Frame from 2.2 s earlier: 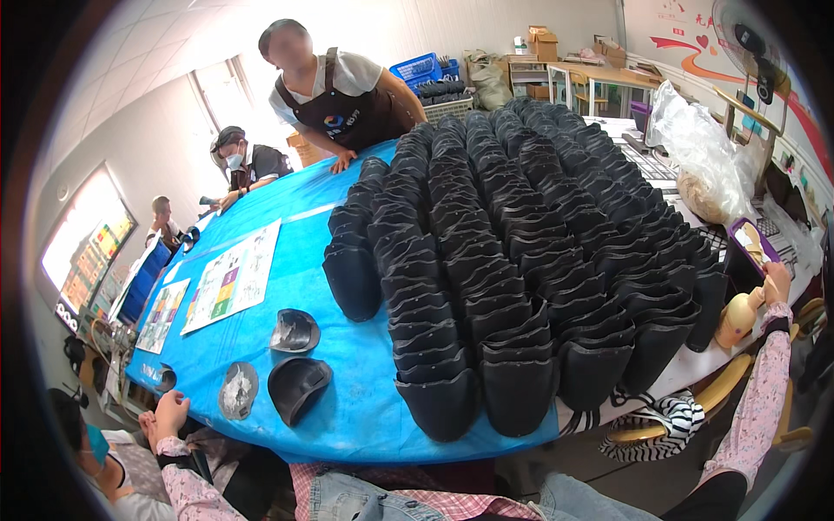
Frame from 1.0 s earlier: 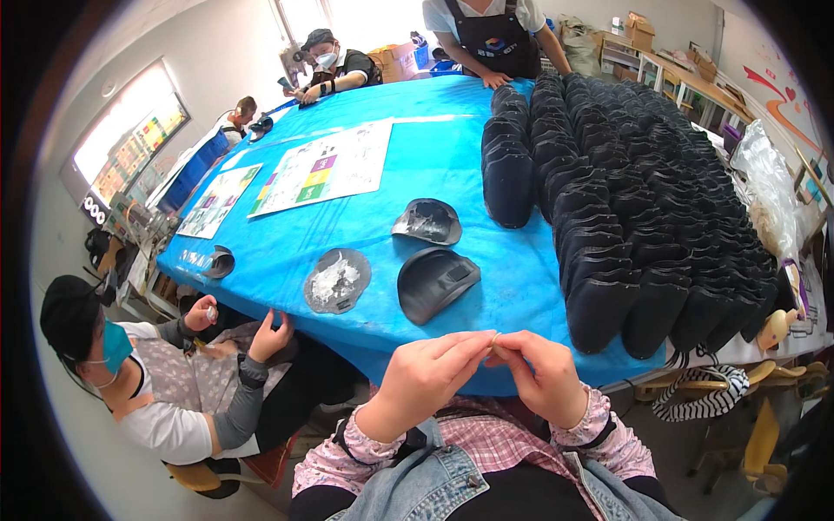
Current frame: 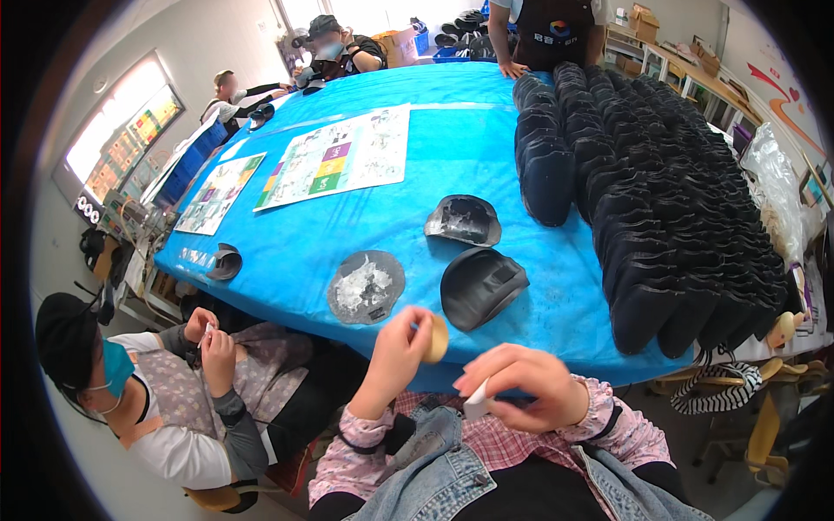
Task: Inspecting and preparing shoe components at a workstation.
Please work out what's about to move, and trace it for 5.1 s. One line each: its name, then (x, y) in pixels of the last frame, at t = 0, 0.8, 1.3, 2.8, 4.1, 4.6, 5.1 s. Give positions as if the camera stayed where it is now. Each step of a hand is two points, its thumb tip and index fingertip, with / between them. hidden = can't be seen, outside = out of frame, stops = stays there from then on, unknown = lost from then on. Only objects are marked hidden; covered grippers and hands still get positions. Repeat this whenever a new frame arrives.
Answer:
small black toe cap with glue marks: (463, 220) (468, 222) (433, 207) (411, 297) (418, 300) (409, 279) (413, 272)
white adhesive patch: (477, 400) (535, 290) (511, 249) (404, 274) (403, 277) (383, 252) (384, 256)
tan backing paper: (435, 339) hidden hidden (408, 425) stops
left hand: (432, 328)/(434, 326) (460, 214)/(469, 182) (407, 203)/(411, 185) (386, 279)/(379, 284) (389, 278)/(379, 268) (388, 254)/(387, 254) (390, 220)/(398, 235)
right hand: (489, 405)/(484, 391) (546, 307)/(545, 282) (535, 252)/(526, 235) (420, 266)/(438, 265) (423, 263)/(437, 261) (430, 269)/(433, 258) (434, 262)/(429, 244)

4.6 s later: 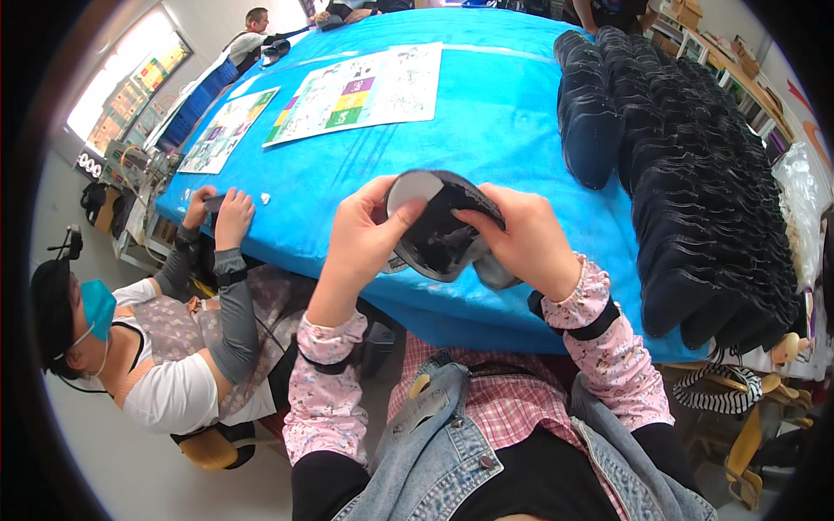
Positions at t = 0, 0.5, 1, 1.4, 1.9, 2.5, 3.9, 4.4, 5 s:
small black toe cap with glue marks: (442, 225) (452, 217) (474, 182) (454, 165) (457, 192) (315, 45) (284, 64) (290, 60) (287, 73)
white adhesive patch: (412, 191) (417, 196) (434, 154) (437, 126) (408, 192) hidden (268, 74) (272, 63) (269, 71)
left hand: (419, 195)/(416, 194) (429, 154)/(435, 173) (409, 158)/(448, 166) (454, 184)/(470, 174) (423, 166)/(432, 166) (302, 52)/(306, 53) (264, 70)/(266, 80) (281, 67)/(286, 67) (275, 75)/(280, 79)
right hand: (465, 216)/(468, 203) (474, 208)/(469, 188) (497, 171)/(490, 148) (492, 160)/(492, 119) (476, 174)/(485, 163) (570, 262)/(574, 234) (578, 287)/(577, 279) (594, 283)/(592, 275) (588, 286)/(587, 278)

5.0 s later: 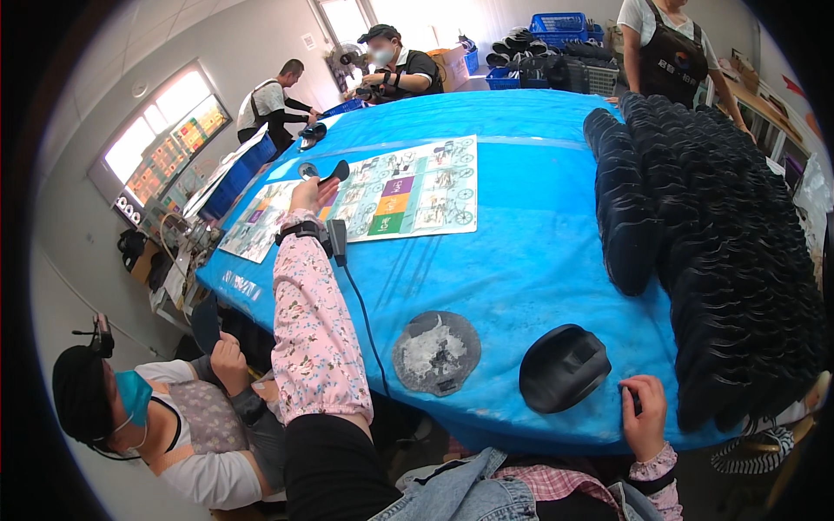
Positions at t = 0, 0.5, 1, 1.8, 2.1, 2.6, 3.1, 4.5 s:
small black toe cap with glue marks: (327, 173) (337, 176) (390, 173) (308, 147) (290, 179) (271, 204) (286, 195) hidden
white adhesive patch: (309, 171) (319, 173) (362, 178) (290, 165) (270, 193) (269, 198) (269, 203) hidden
left hand: (316, 176)/(321, 179) (324, 178)/(330, 178) (360, 182)/(365, 192) (289, 167)/(298, 167) (271, 193)/(280, 191) (267, 210)/(279, 209) (279, 203)/(293, 201) (505, 385)/(532, 375)
right hand: (628, 393)/(627, 386) (628, 392)/(628, 386) (665, 387)/(581, 343) (606, 394)/(610, 335) (615, 396)/(616, 347) (625, 396)/(626, 368) (640, 381)/(637, 362) (644, 378)/(639, 366)

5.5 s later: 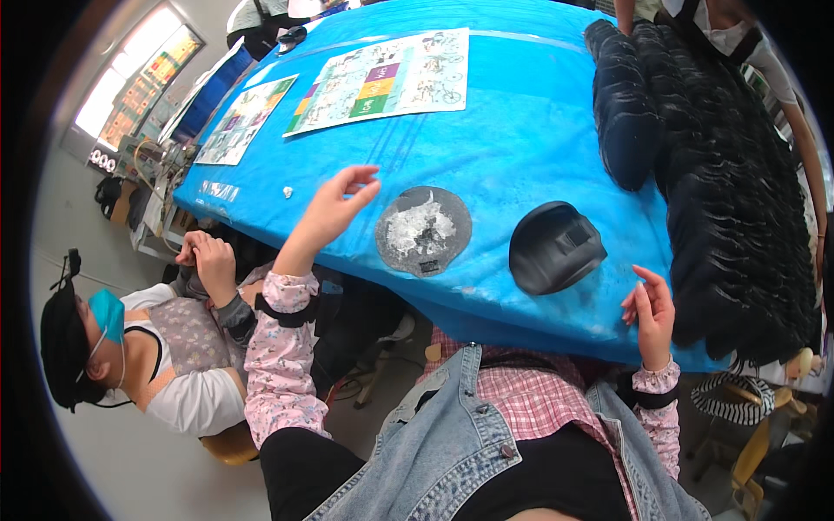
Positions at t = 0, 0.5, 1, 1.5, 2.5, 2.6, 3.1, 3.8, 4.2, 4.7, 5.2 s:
large black molded shoe piece: (555, 247) (555, 247) (555, 247) (579, 222) (570, 280) (568, 281) (546, 285) (548, 255) (558, 233) (566, 227) (562, 162)
flat dark piece with white residue: (424, 231) (425, 232) (404, 189) stops
left hand: (378, 191)/(381, 171) (397, 218)/(392, 191) (371, 165)/(345, 137) (559, 247)/(541, 176) (549, 240)/(544, 223) (555, 240)/(549, 223) (539, 220)/(539, 199) (533, 220)/(512, 157) (508, 206)/(509, 191) (496, 190)/(517, 216) (553, 219)/(549, 209)
right hand: (639, 288)/(634, 270) (597, 302)/(591, 282) (592, 288)/(586, 285) (586, 266)/(605, 236) (591, 250)/(596, 237) (588, 249)/(593, 238) (574, 237)/(572, 232) (574, 223)/(576, 208) (597, 212)/(592, 220) (609, 218)/(592, 220) (562, 234)/(560, 215)

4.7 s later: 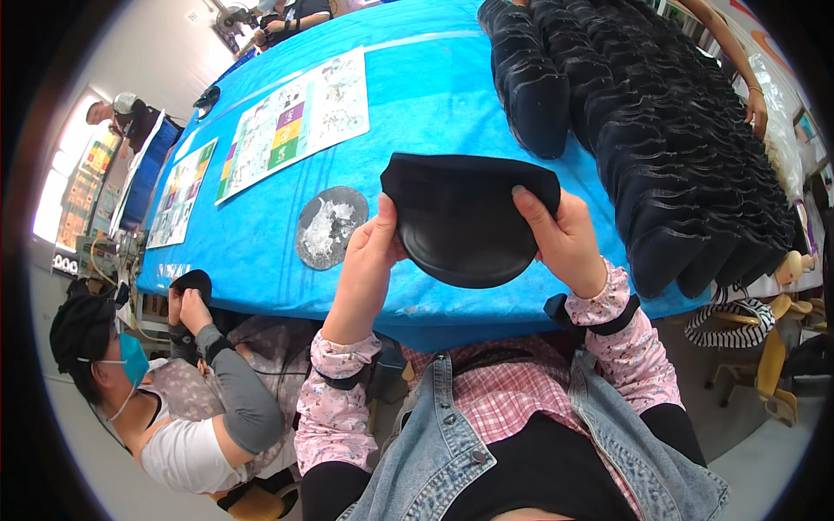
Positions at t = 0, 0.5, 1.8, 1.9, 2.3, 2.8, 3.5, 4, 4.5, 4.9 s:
large black molded shoe piece: (469, 219) (449, 156) (487, 235) (485, 235) (487, 223) (567, 84) (537, 133) (546, 136) stops
left hand: (395, 205)/(428, 221) (458, 214)/(455, 205) (448, 250)/(446, 264) (447, 252)/(447, 270) (439, 224)/(441, 256) (409, 210)/(410, 175) outside outside outside (295, 128)/(256, 89)
right hand: (514, 194)/(502, 201) (475, 226)/(468, 207) (546, 206)/(533, 243) (544, 206)/(528, 243) (541, 199)/(517, 217) (601, 145)/(606, 96) (537, 169)/(571, 120) (544, 143)/(583, 96) (532, 244)/(543, 187) (541, 275)/(546, 228)

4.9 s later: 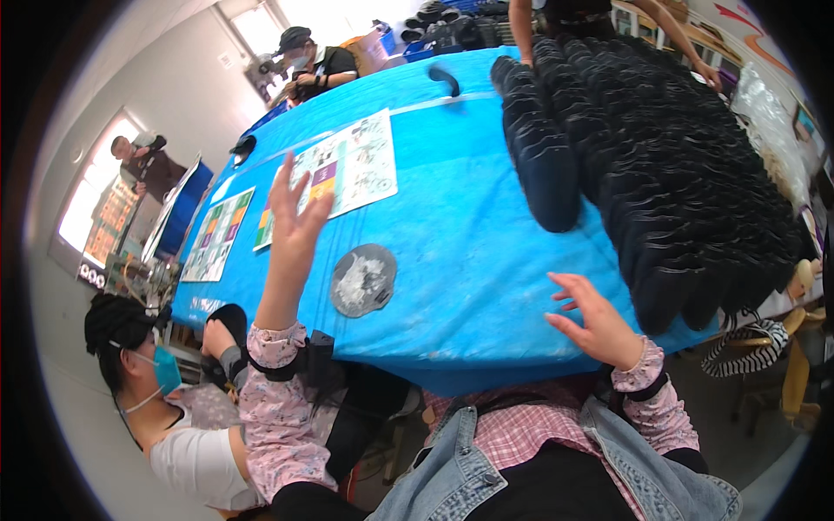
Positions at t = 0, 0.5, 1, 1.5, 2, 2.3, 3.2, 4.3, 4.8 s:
small black toe cap with glue marks: (446, 79) (446, 79) (462, 102) (453, 107) (431, 100) (435, 107) (421, 248) stops
flat dark piece with white residue: (362, 280) (362, 280) (362, 280) (362, 280) (362, 280) (362, 280) (382, 281) (494, 256) (484, 293)
white adhesive patch: hidden hidden hidden hidden hidden (456, 120) (467, 256) hidden hidden
left hand: (331, 193)/(294, 154) (458, 147)/(436, 94) (439, 135)/(438, 122) (440, 138)/(432, 129) (401, 118)/(403, 124) (387, 136)/(398, 138) (353, 265)/(353, 258) (448, 271)/(434, 240) (466, 285)/(455, 243)
right hand: (550, 323)/(554, 279) (575, 344)/(579, 316) (573, 351)/(574, 327) (579, 341)/(578, 322) (580, 345)/(577, 328) (584, 340)/(582, 324) (506, 368)/(488, 353) (529, 240)/(527, 219) (496, 273)/(487, 248)

